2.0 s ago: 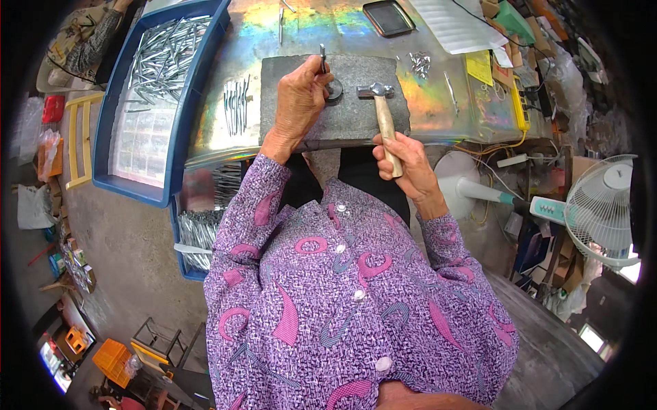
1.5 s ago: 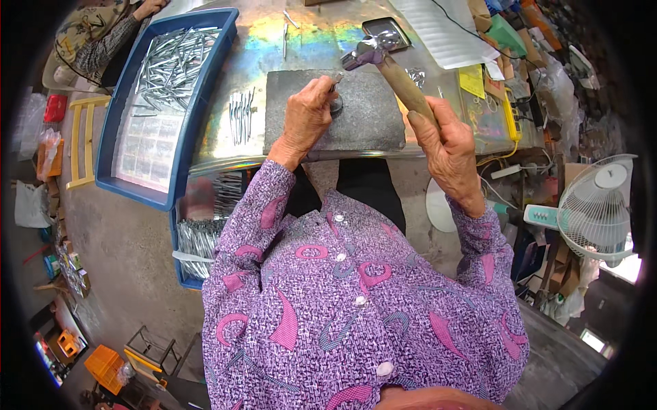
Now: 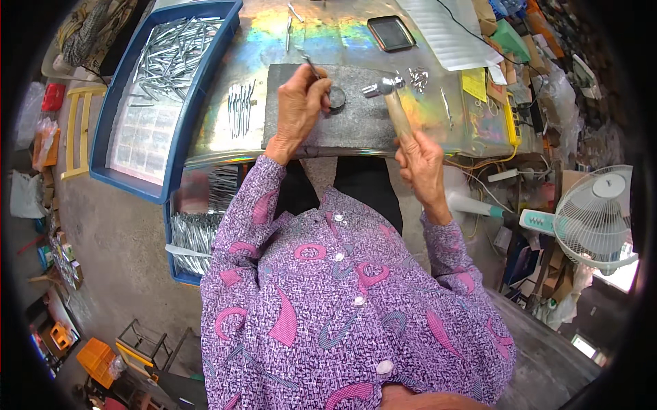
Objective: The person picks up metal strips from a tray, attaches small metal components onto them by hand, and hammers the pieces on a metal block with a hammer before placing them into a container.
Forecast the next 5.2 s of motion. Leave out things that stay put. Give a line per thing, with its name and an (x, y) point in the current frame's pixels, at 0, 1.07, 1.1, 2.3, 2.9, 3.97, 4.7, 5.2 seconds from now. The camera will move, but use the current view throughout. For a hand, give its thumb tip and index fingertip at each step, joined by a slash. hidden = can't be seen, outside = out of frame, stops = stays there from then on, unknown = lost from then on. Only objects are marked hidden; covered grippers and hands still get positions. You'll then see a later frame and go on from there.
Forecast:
wooden-handled hammer: (397, 115) (381, 138) stops
thin metal strip: (313, 70) (221, 110) (223, 110) hidden hidden hidden hidden hidden
thin metal strip: hidden hidden hidden hidden (155, 96) (260, 99) (288, 107) (284, 107)
small metal component: hidden hidden hidden hidden hidden (407, 89) (323, 119) (327, 125)
left hand: (327, 83)/(326, 78) (222, 121)/(217, 105) (222, 122)/(219, 107) (172, 98)/(165, 96) (169, 101)/(163, 96) (267, 98)/(275, 97) (295, 105)/(302, 110) (311, 113)/(309, 111)
right hand: (403, 135)/(400, 149) (401, 151)/(394, 156) (402, 153)/(394, 156) (421, 113)/(411, 109) (405, 88)/(408, 89) (413, 90)/(409, 82) (332, 123)/(327, 114) (335, 130)/(334, 121)

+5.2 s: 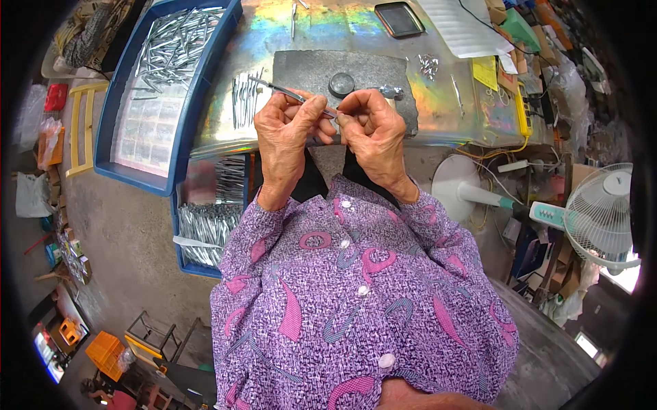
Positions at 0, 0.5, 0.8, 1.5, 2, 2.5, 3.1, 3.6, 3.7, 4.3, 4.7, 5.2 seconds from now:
wooden-handled hammer: (391, 94) (391, 94) (391, 94) (391, 94) (398, 124) (427, 83) (427, 81) (414, 84) (422, 74) (399, 121) stops
thin metal strip: (291, 94) (301, 82) (313, 62) (322, 59) (339, 64) (344, 67) (347, 67) (346, 69) (344, 67) (282, 62) (222, 89) (234, 101)
left hand: (320, 100)/(317, 98) (328, 94)/(328, 89) (330, 71)/(329, 69) (335, 69)/(336, 69) (337, 72)/(337, 75) (339, 76)/(339, 73) (342, 75)/(341, 73) (341, 79)/(341, 71) (337, 78)/(338, 72) (301, 65)/(303, 59) (231, 106)/(219, 85) (235, 109)/(231, 97)
right hand: (344, 117)/(344, 108) (349, 109)/(349, 100) (367, 103)/(366, 90) (402, 139)/(402, 142) (402, 137)/(392, 146) (423, 108)/(433, 103) (441, 98)/(452, 88) (416, 110)/(436, 112) (422, 103)/(438, 105) (406, 128)/(394, 142) (407, 137)/(398, 156) (410, 140)/(405, 150)

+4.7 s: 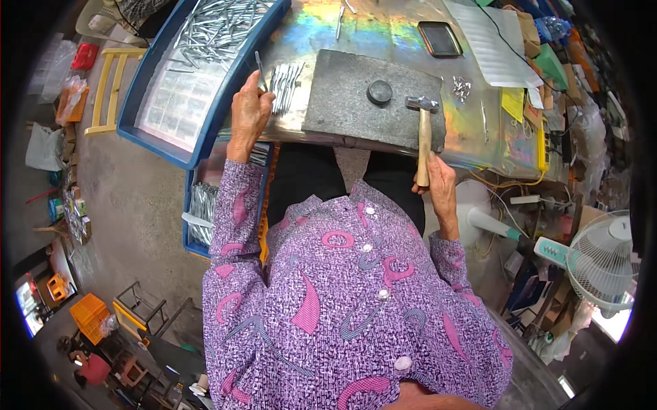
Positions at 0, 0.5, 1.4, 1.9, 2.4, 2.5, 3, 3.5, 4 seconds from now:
thin metal strip: (262, 76) (270, 90) hidden hidden hidden hidden hidden hidden hidden
thin metal strip: hidden hidden hidden (193, 69) (183, 85) (181, 86) (286, 76) (353, 84) (358, 93)
small metal component: hidden hidden hidden hidden hidden hidden hidden (437, 94) (392, 106)
left hand: (268, 94)/(259, 71) (271, 98)/(267, 85) (218, 66)/(211, 69) (204, 90)/(201, 79) (191, 94)/(189, 88) (189, 89)/(187, 82) (295, 79)/(296, 74) (365, 94)/(370, 86) (359, 91)/(368, 95)
right hand: (432, 154)/(420, 170) (434, 157)/(428, 166) (449, 159)/(438, 162) (449, 95)/(446, 95) (446, 80)/(447, 82) (445, 80)/(448, 83) (448, 87)/(450, 89) (447, 94)/(442, 91) (397, 107)/(397, 105)

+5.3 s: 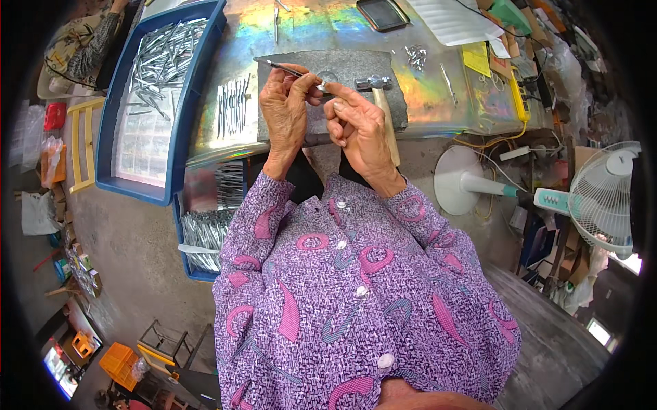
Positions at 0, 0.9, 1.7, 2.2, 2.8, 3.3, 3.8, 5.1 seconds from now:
wooden-handled hammer: (385, 115) (382, 116) (394, 110) (391, 68) (392, 60) (413, 53) (390, 113) (387, 120)
thin metal strip: (293, 73) (299, 61) (321, 62) (325, 64) (325, 63) (325, 62) (264, 68) (223, 110)
left hand: (309, 74)/(308, 72) (314, 67)/(314, 67) (321, 71)/(319, 70) (322, 73)/(321, 71) (321, 75)/(319, 73) (322, 74)/(319, 70) (281, 68)/(284, 65) (221, 115)/(217, 103)
right hand: (341, 104)/(329, 88) (383, 136)/(394, 140) (398, 123)/(395, 133) (401, 95)/(407, 76) (398, 101)/(405, 78) (416, 88)/(421, 83) (401, 122)/(386, 136) (394, 130)/(380, 144)

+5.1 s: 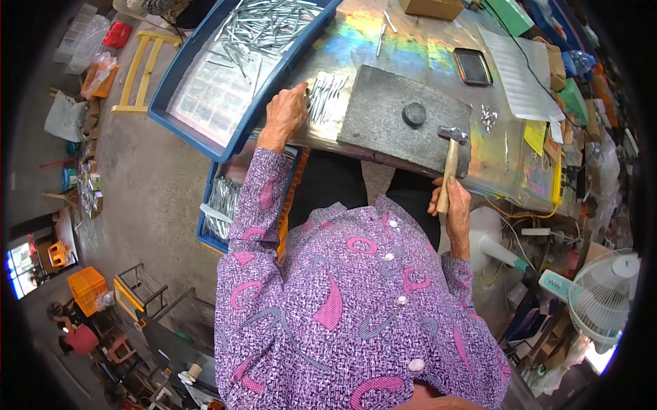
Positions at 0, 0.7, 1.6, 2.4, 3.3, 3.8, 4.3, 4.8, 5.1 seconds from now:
thin metal strip: hidden hidden (228, 62) (394, 103) (396, 110) (392, 105) (400, 94) (399, 83) (403, 85)
small metal component: hidden hidden hidden (472, 118) (421, 128) (420, 132) (416, 120) hidden hidden
left hand: (304, 100)/(304, 87) (249, 77)/(245, 75) (230, 66)/(232, 60) (404, 113)/(408, 104) (400, 112)/(407, 116) (411, 120)/(412, 115) (410, 104)/(412, 101) (410, 96)/(411, 94) (411, 96)/(411, 96)
right hand: (454, 177)/(436, 184) (477, 171)/(469, 172) (470, 103)/(475, 106) (481, 121)/(476, 116) (428, 136)/(427, 127) (425, 135)/(428, 126) (427, 134)/(428, 118) (464, 171)/(461, 168) (447, 181)/(448, 190)

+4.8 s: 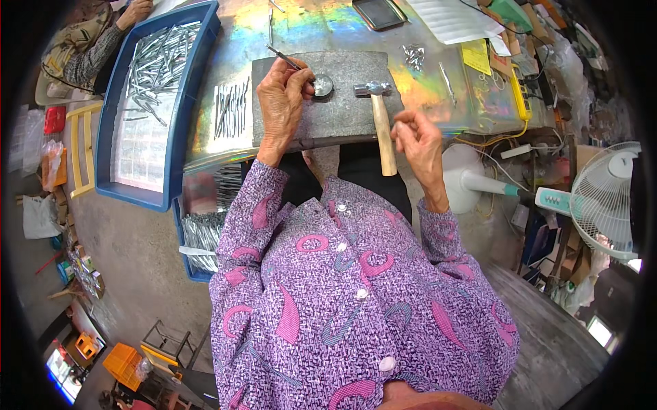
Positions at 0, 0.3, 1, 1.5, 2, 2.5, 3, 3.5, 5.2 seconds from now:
wooden-handled hammer: (382, 124) (381, 124) (394, 76) (397, 44) (435, 38) (403, 84) (387, 114) (387, 118) hidden
thin metal strip: (291, 64) (296, 63) (316, 69) (316, 69) (319, 67) (305, 61) (242, 70) (210, 108) hidden
left hand: (307, 70)/(307, 69) (308, 70)/(309, 70) (317, 82)/(312, 76) (314, 76)/(313, 76) (316, 76)/(315, 76) (313, 73)/(313, 72) (267, 80)/(261, 66) (209, 123)/(204, 107) (246, 100)/(235, 92)
right hand: (399, 123)/(396, 120) (386, 139)/(393, 148) (402, 104)/(403, 102) (409, 91)/(421, 71) (420, 92)/(438, 76) (406, 107)/(408, 114) (397, 123)/(383, 137) (397, 134)/(382, 143) unknown

